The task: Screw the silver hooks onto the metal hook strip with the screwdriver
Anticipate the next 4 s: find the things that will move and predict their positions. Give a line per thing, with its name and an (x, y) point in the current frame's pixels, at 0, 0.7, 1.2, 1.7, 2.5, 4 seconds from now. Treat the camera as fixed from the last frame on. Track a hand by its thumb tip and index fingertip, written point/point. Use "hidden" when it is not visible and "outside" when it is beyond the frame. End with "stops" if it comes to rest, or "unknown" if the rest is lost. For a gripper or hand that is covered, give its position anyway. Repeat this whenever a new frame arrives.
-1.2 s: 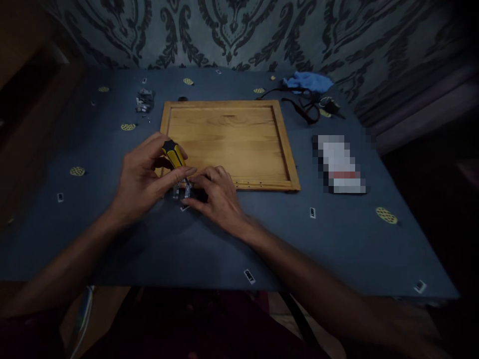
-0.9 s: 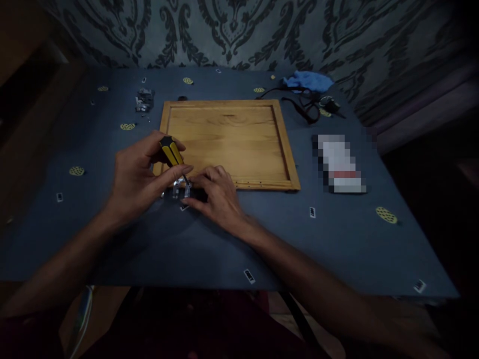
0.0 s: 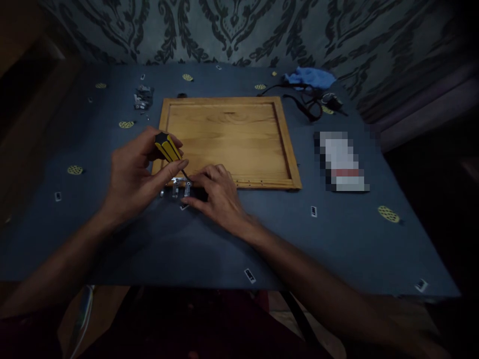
left hand: (190, 159)/(182, 148) (195, 169)/(188, 154) (191, 169)/(190, 155) (190, 168)/(191, 161) (185, 164)/(184, 140) (188, 166)/(186, 158)

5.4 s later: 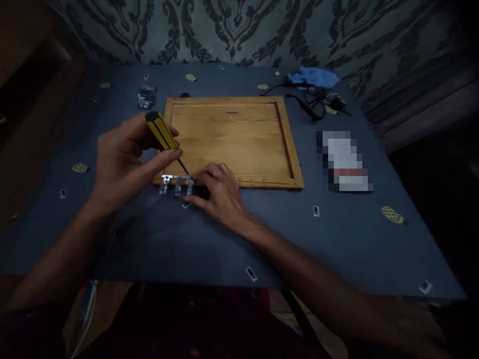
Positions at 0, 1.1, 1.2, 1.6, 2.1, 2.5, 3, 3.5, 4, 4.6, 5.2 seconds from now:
yellow and black screwdriver: (168, 142) (181, 155) (180, 154) (180, 153) (179, 154) (173, 146) (180, 153) (183, 157) (182, 153) (177, 152) (178, 152)
left hand: (189, 156)/(180, 135) (194, 167)/(192, 153) (193, 167)/(191, 151) (188, 164)/(190, 144) (186, 168)/(189, 147) (190, 160)/(182, 142) (190, 162)/(184, 152) (193, 165)/(186, 160) (193, 165)/(194, 147) (197, 157)/(178, 151) (198, 158)/(181, 149)

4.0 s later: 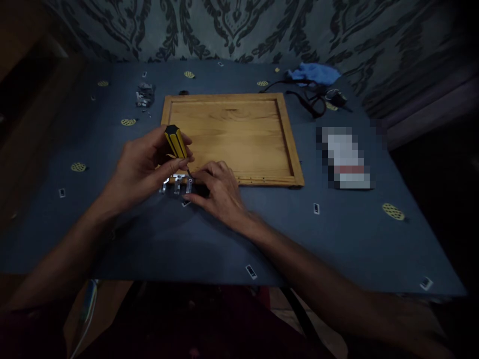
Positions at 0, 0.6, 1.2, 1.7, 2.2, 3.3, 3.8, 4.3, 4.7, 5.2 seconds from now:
yellow and black screwdriver: (180, 151) (175, 150) (176, 150) (169, 147) (172, 149) (179, 152) (186, 153) (186, 154) (177, 148) (182, 153)
left hand: (191, 163)/(192, 145) (195, 155)/(176, 149) (196, 156)/(179, 147) (192, 155)/(171, 146) (198, 160)/(177, 148) (198, 162)/(188, 149) (200, 162)/(194, 153) (191, 164)/(195, 151) (188, 158)/(184, 141) (190, 160)/(186, 153)

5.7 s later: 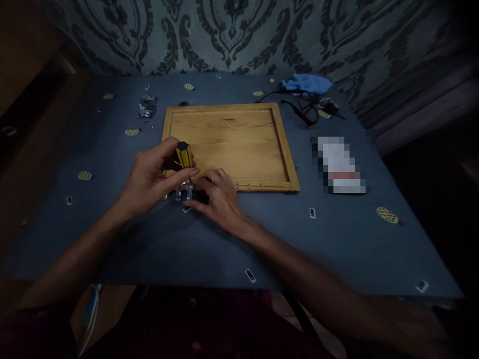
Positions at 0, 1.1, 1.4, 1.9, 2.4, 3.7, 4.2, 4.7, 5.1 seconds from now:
left hand: (199, 169)/(186, 167) (196, 167)/(189, 151) (194, 168)/(185, 152) (198, 170)/(185, 159) (201, 171)/(184, 171) (187, 168)/(186, 155) (190, 168)/(183, 165) (191, 173)/(185, 169) (192, 173)/(187, 171)

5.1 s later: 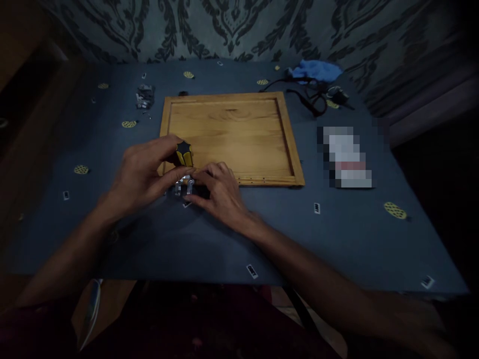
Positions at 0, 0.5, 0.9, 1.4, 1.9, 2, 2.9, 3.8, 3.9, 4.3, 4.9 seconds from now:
yellow and black screwdriver: (187, 161) (184, 156) (184, 158) (176, 154) (179, 158) (178, 157) (185, 156) (174, 150) (178, 153) (180, 155) (180, 157)
left hand: (191, 166)/(186, 164) (191, 164)/(183, 158) (191, 164)/(185, 159) (189, 165)/(182, 158) (190, 169)/(186, 162) (190, 168)/(188, 163) (196, 168)/(190, 161) (184, 163)/(189, 152) (186, 164)/(189, 154) (189, 167)/(194, 160) (190, 168)/(196, 159)

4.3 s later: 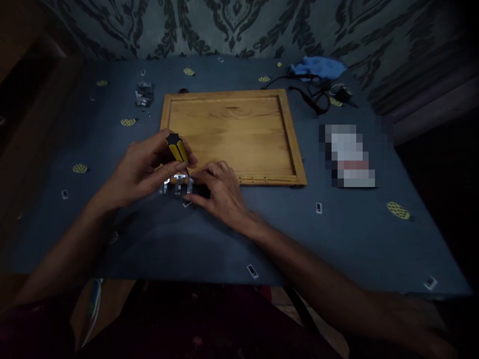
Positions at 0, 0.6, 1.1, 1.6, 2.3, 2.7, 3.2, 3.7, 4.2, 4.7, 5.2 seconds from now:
left hand: (189, 166)/(193, 158) (190, 167)/(196, 158) (193, 163)/(191, 157) (200, 171)/(194, 165) (198, 162)/(186, 151) (194, 160)/(185, 150) (193, 161)/(182, 149) (194, 162)/(180, 152) (187, 162)/(182, 154) (192, 164)/(184, 162) (189, 164)/(192, 151)

